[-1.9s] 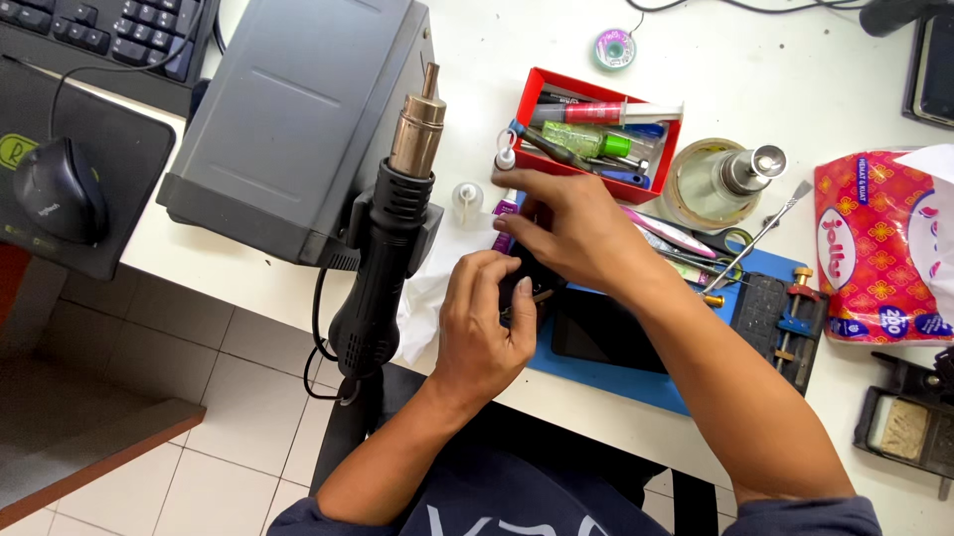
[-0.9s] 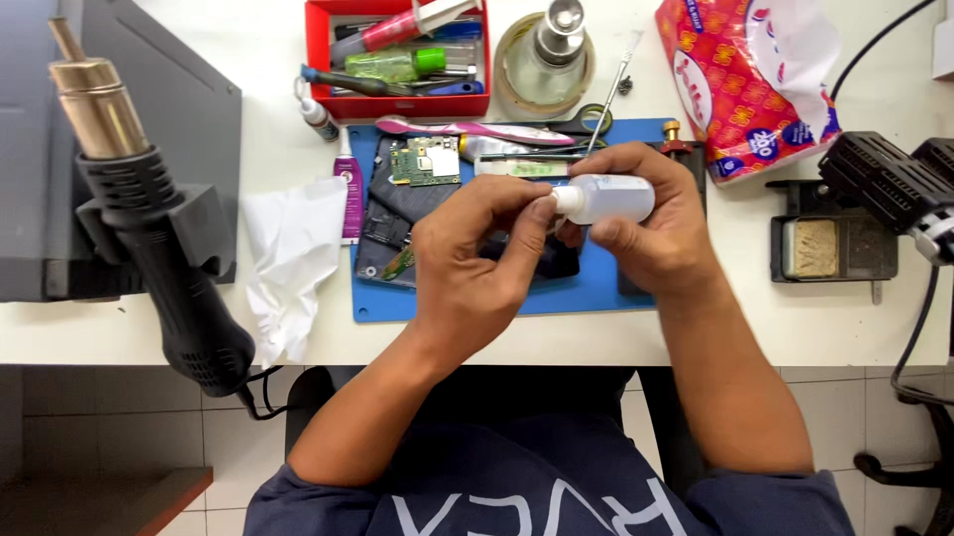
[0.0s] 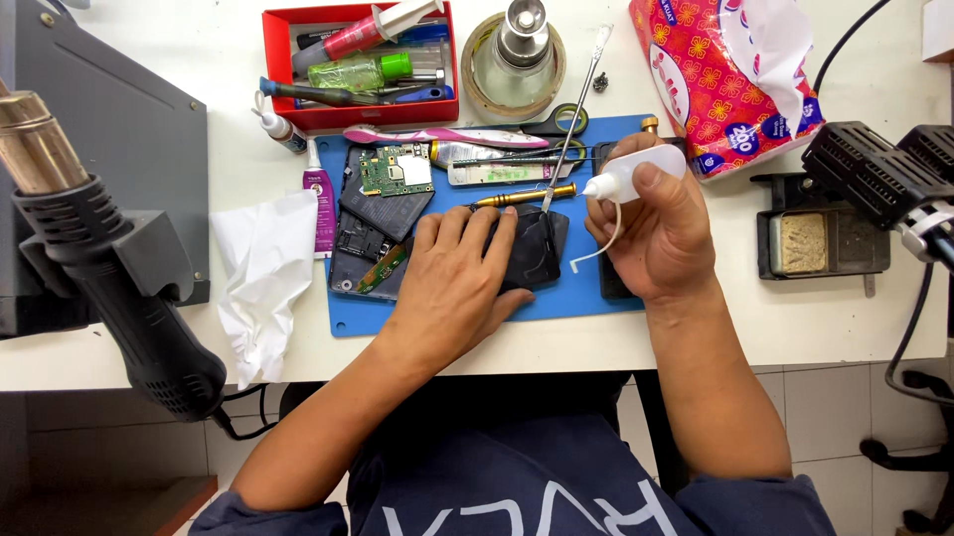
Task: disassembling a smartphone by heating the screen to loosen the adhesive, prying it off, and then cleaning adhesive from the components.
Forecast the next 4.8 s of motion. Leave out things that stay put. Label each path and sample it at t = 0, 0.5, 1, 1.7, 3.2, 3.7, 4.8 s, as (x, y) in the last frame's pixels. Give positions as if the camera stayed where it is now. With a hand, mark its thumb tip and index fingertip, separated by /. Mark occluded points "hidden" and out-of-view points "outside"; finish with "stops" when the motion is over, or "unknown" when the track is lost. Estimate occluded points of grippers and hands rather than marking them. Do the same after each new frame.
small clear squeeze bottle: (638, 174) (616, 177) (600, 183) (594, 185) (584, 196) (583, 202) (577, 203)
black smartphone screen assembly: (484, 250) (484, 255) (490, 261) (489, 261) (470, 260) (475, 270) (503, 263)
long metal spudger: (577, 116) (577, 116) (577, 116) (577, 116) (577, 116) (577, 116) (726, 137)
left hand: (522, 297)/(514, 212) (511, 289)/(509, 204) (513, 291)/(506, 205) (522, 288)/(495, 208) (503, 287)/(481, 206) (507, 300)/(499, 221) (536, 282)/(538, 214)
right hand: (648, 168)/(615, 155) (612, 167)/(603, 166) (587, 171)/(586, 175) (573, 183)/(590, 180) (577, 216)/(587, 178) (574, 218)/(591, 189) (581, 211)/(581, 223)

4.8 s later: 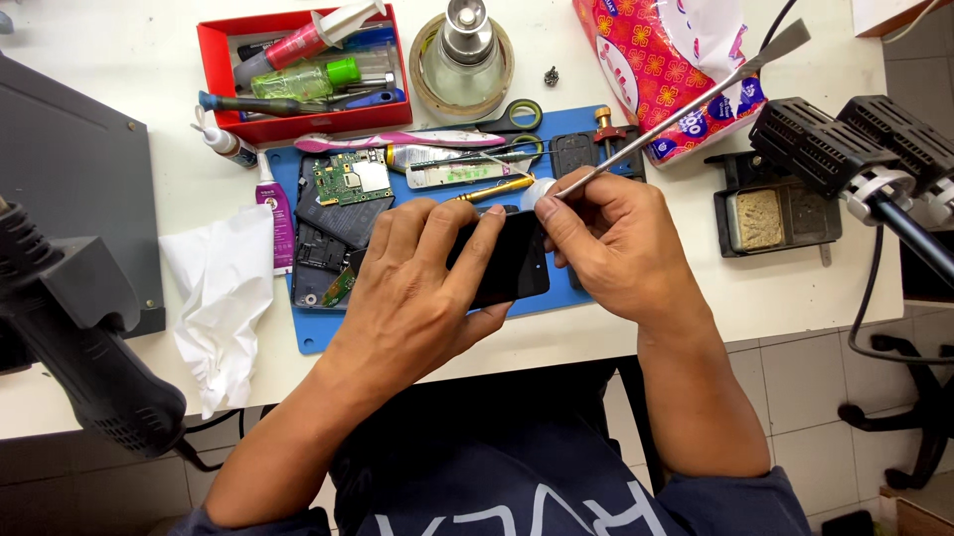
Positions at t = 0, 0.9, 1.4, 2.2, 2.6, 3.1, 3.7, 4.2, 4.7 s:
black smartphone screen assembly: (471, 264) (459, 261) (461, 274) (442, 266) (441, 268) (440, 263) (439, 260) (437, 264) (433, 268)
long metal spudger: (671, 119) (708, 122) (703, 170) (636, 128) (628, 127) (634, 152) (619, 162) (631, 188) (615, 179)
left hand: (501, 279)/(495, 209) (503, 297)/(499, 209) (503, 311)/(503, 220) (473, 259)/(495, 220) (470, 291)/(490, 220) (484, 290)/(476, 208) (487, 291)/(473, 200) (477, 304)/(506, 212) (471, 301)/(482, 207)
right hand: (539, 203)/(541, 216) (546, 204)/(544, 213) (552, 220)/(550, 228) (531, 221)/(532, 231) (522, 219)/(525, 235) (534, 221)/(534, 235) (528, 225)/(527, 237) (521, 235)/(517, 244) (522, 246)/(526, 256)

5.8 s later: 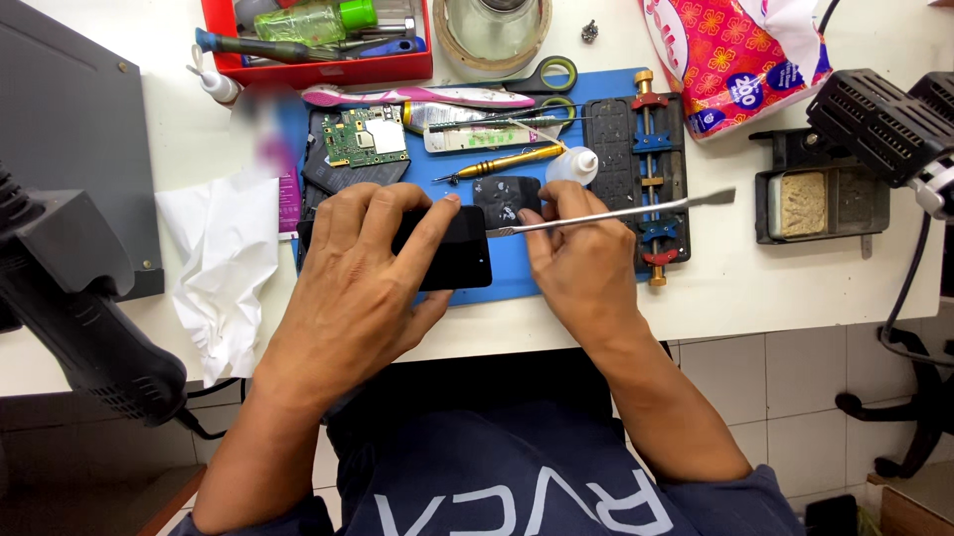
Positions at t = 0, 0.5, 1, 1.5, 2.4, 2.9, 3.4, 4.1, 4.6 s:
black smartphone screen assembly: (402, 250) (397, 235) (415, 246) (418, 250) (424, 247) (424, 249) (425, 250) (430, 248) (441, 253)
thin black plastic pry card: (507, 201) (564, 288) (557, 254) (571, 228) (531, 207) (531, 212) (531, 212) (507, 202) (508, 204)
left hand: (441, 288)/(455, 198) (439, 269)/(440, 175) (457, 288)/(468, 193) (451, 286)/(470, 197) (462, 286)/(471, 185) (463, 284)/(469, 194) (464, 289)/(472, 194) (474, 275)/(490, 182) (455, 248)/(502, 197)
right hand: (529, 216)/(544, 198) (584, 290)/(584, 266) (579, 244)/(581, 216) (586, 213)/(592, 209) (526, 212)/(518, 178) (526, 215)/(522, 182) (525, 214)/(520, 179) (534, 204)/(509, 179) (541, 206)/(499, 189)

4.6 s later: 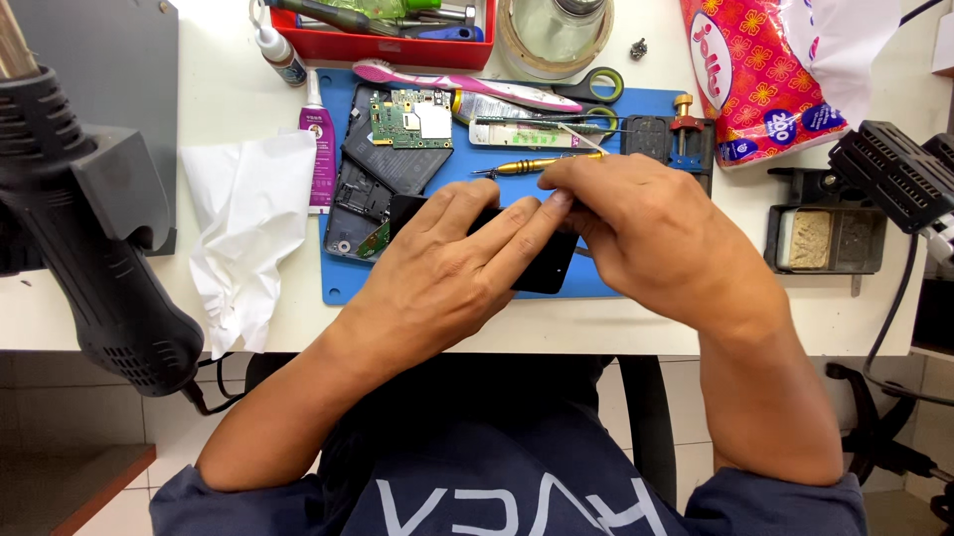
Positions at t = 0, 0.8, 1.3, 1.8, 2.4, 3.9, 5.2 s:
black smartphone screen assembly: (484, 244) (487, 234) (475, 234) (436, 208) (473, 171) (529, 218) (535, 211)
long metal spudger: (584, 253) (584, 253) (584, 253) (553, 218) (545, 234) hidden hidden
thin black plastic pry card: (595, 201) (599, 204) (568, 185) (535, 137) (508, 48) (433, 180) (427, 206)
left hand: (496, 241)/(558, 195) (508, 284)/(536, 170) (500, 282)/(520, 179) (477, 258)/(477, 135) (527, 224)/(429, 95) (461, 175)/(474, 165) (470, 194)/(472, 221)
right hand: (588, 209)/(550, 187) (581, 210)/(575, 172) (577, 251)/(609, 118) (561, 232)/(560, 223) (567, 202)/(560, 178) (546, 144)/(534, 145) (541, 138)/(537, 144)

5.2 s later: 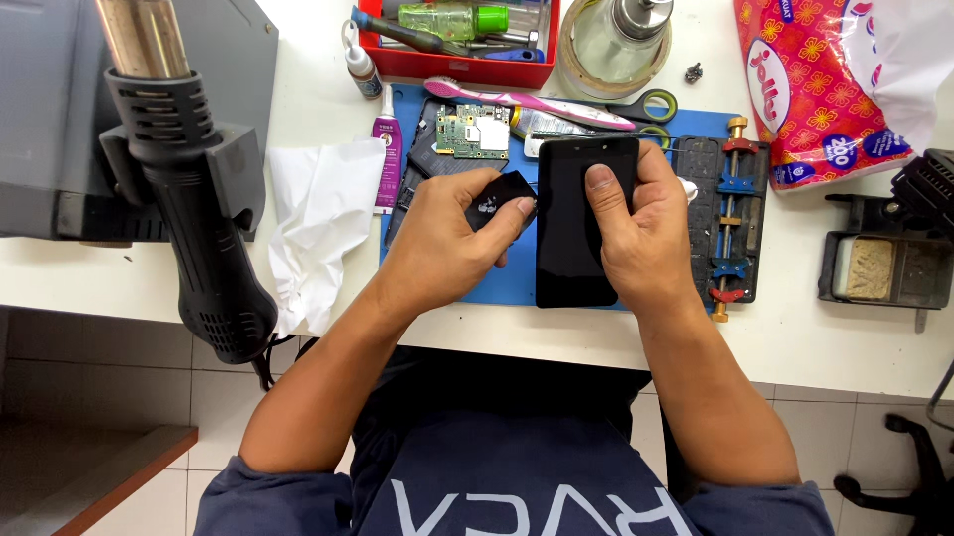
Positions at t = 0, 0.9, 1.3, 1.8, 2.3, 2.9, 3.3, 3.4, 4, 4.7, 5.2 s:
small clear squeeze bottle: (687, 191) (687, 191) (687, 191) (687, 191) (687, 191) (687, 191) (687, 191) (687, 191) (670, 200) (643, 230) (593, 243)
black smartphone screen assembly: (586, 222) (575, 233) (574, 237) (545, 192) (533, 204) (528, 223) (525, 234) (522, 233) (504, 183) (499, 160) (523, 185)
thin black plastic pry card: (501, 203) (504, 217) (505, 228) (483, 221) (540, 257) stops
left hand: (526, 202)/(526, 228) (524, 221)/(517, 247) (527, 234)/(520, 260) (494, 210)/(490, 237) (388, 196)/(491, 198) (485, 268)/(520, 185) (470, 275)/(503, 196) (471, 277)/(493, 195) (456, 242)/(447, 151) (458, 228)/(437, 127) (488, 244)/(483, 147)
right hand: (596, 154)/(591, 160) (580, 177)/(580, 172) (578, 176)/(578, 170) (536, 223)/(583, 139) (532, 259)/(575, 143) (570, 273)/(545, 180) (572, 277)/(535, 196) (569, 286)/(550, 194) (658, 224)/(676, 183) (617, 252)/(635, 211) (581, 262)/(583, 219)

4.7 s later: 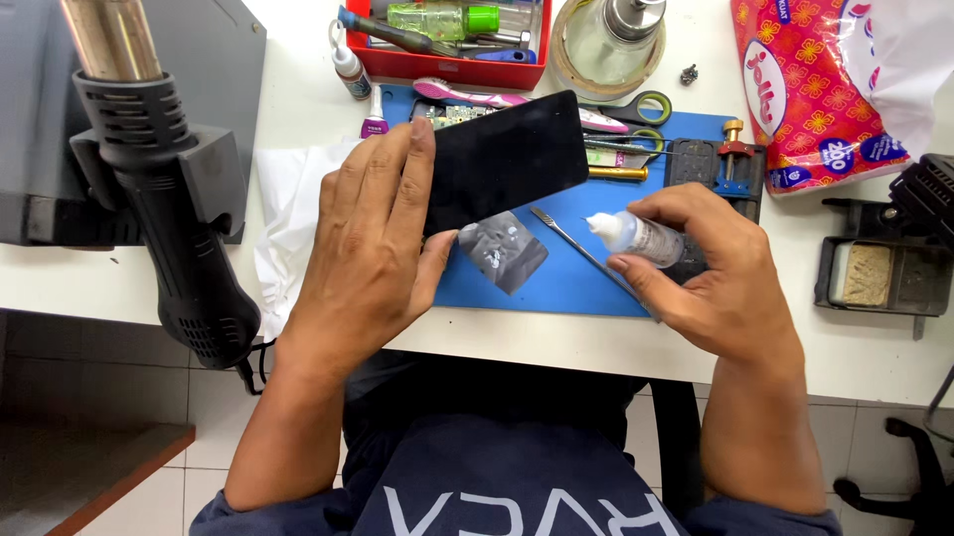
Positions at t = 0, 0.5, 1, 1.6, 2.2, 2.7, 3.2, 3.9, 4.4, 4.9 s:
small clear squeeze bottle: (638, 237) (586, 250) (585, 255) (646, 217) (645, 205) stops
black smartphone screen assembly: (492, 164) (516, 189) (522, 196) (506, 184) (498, 160) (515, 164) (507, 182) (500, 194) (490, 208) (479, 225)
thin black plastic pry card: (502, 250) (502, 250) (502, 250) (502, 250) (502, 250) (550, 252) (541, 255) (552, 245) (561, 234) (568, 232)
left hand: (451, 232)/(427, 131) (481, 249)/(474, 151) (488, 256)/(478, 157) (472, 246)/(447, 153) (461, 236)/(389, 150) (494, 245)/(412, 184) (495, 261)/(428, 173) (498, 264)/(428, 198) (484, 285)/(414, 211) (476, 302)/(411, 227)
right hand: (612, 259)/(630, 217) (575, 268)/(577, 225) (574, 277)/(576, 231) (630, 238)/(632, 189) (621, 238)/(653, 195) (550, 240)/(551, 227) (541, 244)/(536, 242) (533, 229)/(540, 231) (542, 216)/(549, 216) (556, 209)/(557, 207)

